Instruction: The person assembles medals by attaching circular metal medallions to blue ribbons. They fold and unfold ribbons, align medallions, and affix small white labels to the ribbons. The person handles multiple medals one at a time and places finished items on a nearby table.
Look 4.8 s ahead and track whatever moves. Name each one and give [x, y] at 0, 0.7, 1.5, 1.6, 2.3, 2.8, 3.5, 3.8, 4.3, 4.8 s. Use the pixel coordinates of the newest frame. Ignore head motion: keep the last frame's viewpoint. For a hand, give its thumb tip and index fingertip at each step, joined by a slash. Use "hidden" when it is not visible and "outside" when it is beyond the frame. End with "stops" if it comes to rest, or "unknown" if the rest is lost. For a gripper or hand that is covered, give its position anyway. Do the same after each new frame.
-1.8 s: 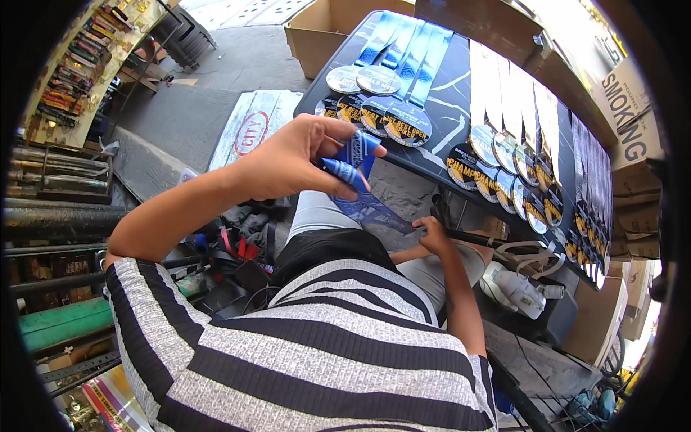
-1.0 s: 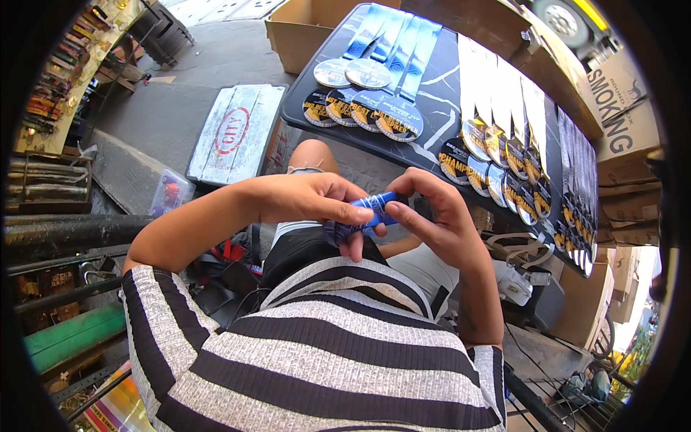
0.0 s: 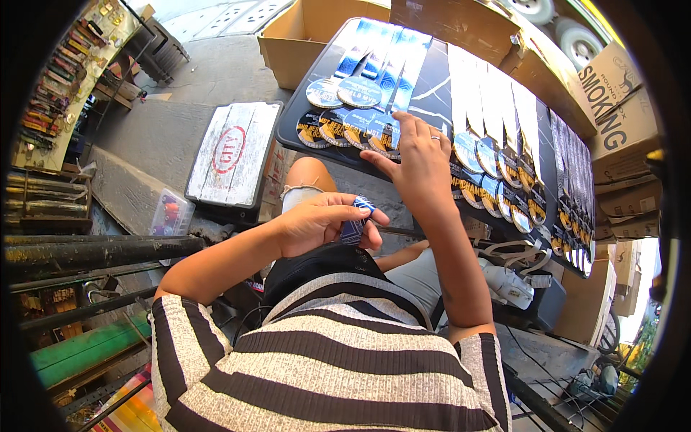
bunch of medals with blue ribbons: [356, 219] [373, 211] [373, 198] [371, 203] [359, 207] [347, 224] [368, 205] [366, 201] [379, 208] [377, 247]
round medal with blue ribbon: [387, 134] [397, 266] [402, 252] [401, 250] hidden hidden hidden hidden hidden hidden
round medal with blue ribbon: [360, 92] [360, 92] [360, 92] [360, 92] [360, 92] [360, 94] [405, 261] [406, 248] [407, 234] hidden
left hand: [365, 206]/[381, 221] [396, 212]/[396, 208] [403, 194]/[398, 185] [398, 198]/[394, 191] [371, 210]/[374, 216] [352, 203]/[378, 216] [395, 202]/[397, 204] [384, 173]/[399, 183] [390, 230]/[407, 194] [374, 276]/[384, 265]
right hand: [369, 153]/[401, 118] [394, 288]/[401, 251] [399, 256]/[396, 249] [398, 254]/[396, 248] [404, 180]/[411, 177] [344, 99]/[370, 87] [393, 276]/[407, 240] [409, 251]/[402, 240] [405, 238]/[397, 228] [397, 249]/[393, 244]

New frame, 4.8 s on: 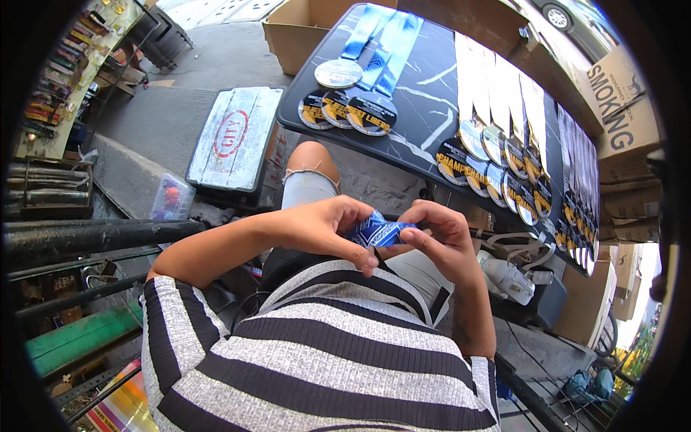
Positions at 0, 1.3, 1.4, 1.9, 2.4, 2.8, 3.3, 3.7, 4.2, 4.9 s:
bunch of medals with blue ribbons: [378, 231] [381, 207] [377, 199] [356, 179] [365, 201] [354, 209] [362, 196] [372, 202] [353, 162] [369, 213]
round medal with blue ribbon: [338, 73] [412, 264] [413, 265] [413, 235] [401, 229] hidden hidden hidden hidden hidden
Best Libero medal with blue ribbon: [371, 112] [371, 112] [371, 112] [371, 112] [371, 112] [371, 112] [408, 115] [406, 176] [400, 238] [385, 247]
left hand: [375, 261]/[384, 250] [402, 205]/[402, 208] [401, 193]/[401, 195] [366, 165]/[368, 177] [368, 200]/[373, 210] [373, 194]/[388, 209] [377, 156]/[389, 180] [402, 181]/[401, 185] [384, 169]/[401, 179] [389, 241]/[398, 223]
right hand: [399, 234]/[395, 228] [413, 278]/[414, 255] [415, 274]/[423, 265] [416, 238]/[422, 229] [411, 235]/[411, 228] [390, 156]/[403, 146] [383, 119]/[394, 86] [394, 196]/[399, 163] [394, 238]/[389, 227] [386, 252]/[377, 245]

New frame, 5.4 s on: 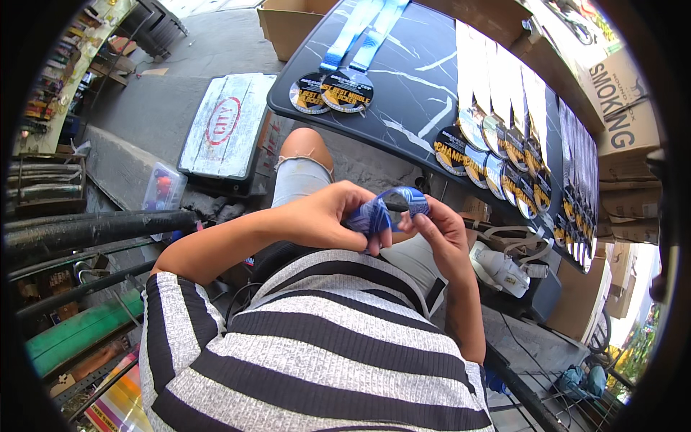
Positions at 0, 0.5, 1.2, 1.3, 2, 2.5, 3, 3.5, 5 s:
bunch of medals with blue ribbons: [380, 213] [353, 210] [348, 207] [356, 199] [376, 187] [378, 194] [351, 198] [340, 189] [400, 244]
Best Middle Blocker medal with blue ribbon: [347, 91] [347, 91] [383, 182] [389, 226] [407, 222] [401, 225] hidden hidden hidden
Best Middle Blocker medal with blue ribbon: [310, 94] [310, 94] [310, 94] [310, 94] [310, 94] [310, 94] [308, 92] [385, 194] [421, 255]
left hand: [372, 249]/[388, 239] [356, 196]/[365, 217] [341, 156]/[379, 190] [354, 167]/[383, 184] [383, 176]/[398, 181] [388, 198]/[386, 200] [350, 183]/[368, 199] [307, 143]/[361, 177] [408, 249]/[402, 249]
right hand: [412, 219]/[403, 217] [380, 158]/[380, 149] [368, 227]/[394, 130] [378, 272]/[390, 184] [404, 222]/[402, 209] [390, 227]/[396, 211] [274, 113]/[313, 72] [367, 233]/[404, 148] [421, 242]/[412, 242]

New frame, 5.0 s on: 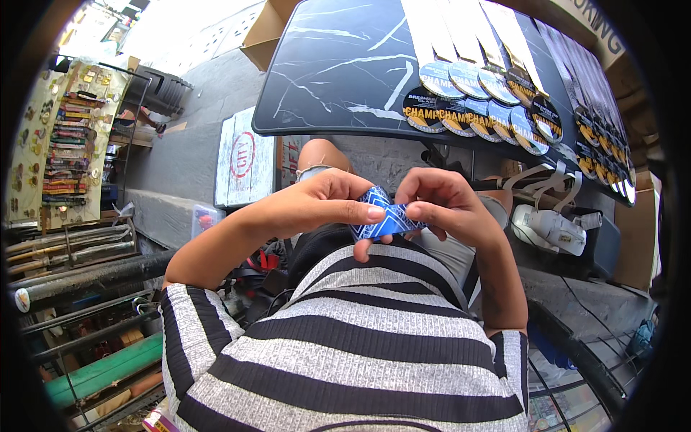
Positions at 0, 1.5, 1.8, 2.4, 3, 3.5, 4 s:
bunch of medals with blue ribbons: [380, 216] [307, 140] [310, 131] [324, 120] [336, 149] [309, 102] [322, 75]
left hand: [377, 217]/[385, 221] [120, 68]/outside [116, 78]/outside [87, 64]/outside unknown
right hand: [403, 209]/[400, 212] [405, 191]/[403, 172] [399, 188]/[400, 166] [410, 184]/[415, 165] [429, 188]/[433, 168] [384, 196]/[395, 170] [399, 191]/[413, 161]

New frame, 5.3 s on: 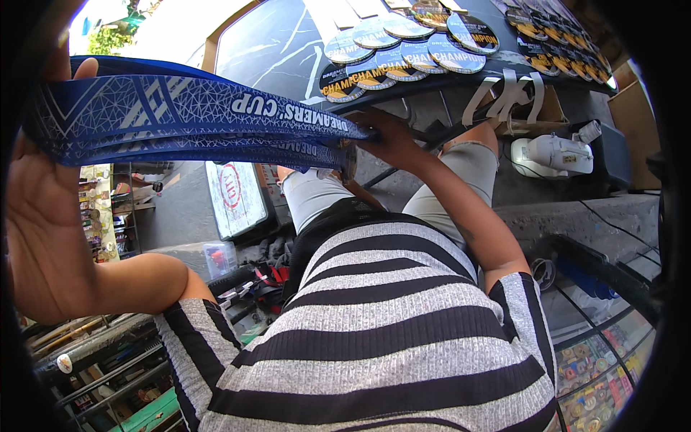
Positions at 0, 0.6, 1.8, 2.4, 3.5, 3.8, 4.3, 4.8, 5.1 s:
bunch of medals with blue ribbons: [205, 119] [201, 136] [237, 157] [236, 143] [184, 148] [191, 135] [259, 102] [291, 67] [319, 135]
right hand: [354, 144]/[344, 123] [346, 153]/[351, 137] [368, 181]/[365, 165] [391, 163]/[380, 146] [331, 173]/[329, 155] [351, 157]/[352, 134] [336, 178]/[339, 150] [358, 149]/[360, 128] [356, 172]/[349, 148]

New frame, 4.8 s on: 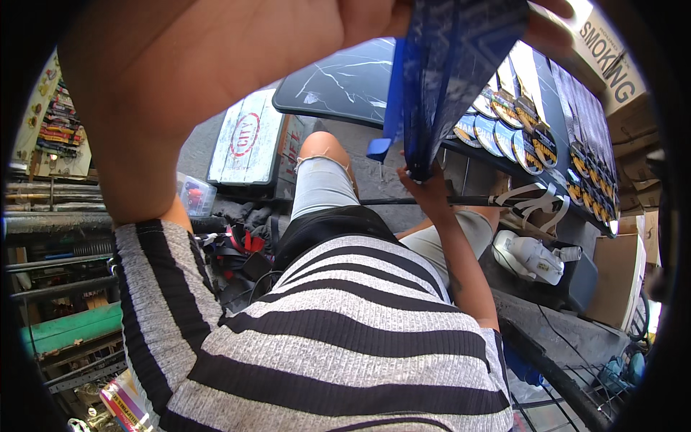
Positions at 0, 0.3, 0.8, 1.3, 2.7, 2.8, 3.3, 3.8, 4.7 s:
bunch of medals with blue ribbons: [437, 86] [407, 148] [368, 180] [395, 219] [387, 214] [393, 207] [431, 171] [426, 180] [436, 192]
left hand: outside [455, 205]/[462, 89] [395, 220]/[464, 128] [361, 257]/[383, 233] [380, 199]/[418, 176] [385, 200]/[426, 177] [409, 161]/[441, 142] [412, 185]/[439, 157] [408, 189]/[426, 182]
right hand: [399, 172]/[409, 156] [383, 189]/[389, 166] [372, 214]/[378, 193] [396, 232]/[389, 207] [396, 242]/[391, 223] [401, 235]/[390, 218] [429, 213]/[433, 174] [438, 190]/[426, 187] [428, 191]/[426, 184]

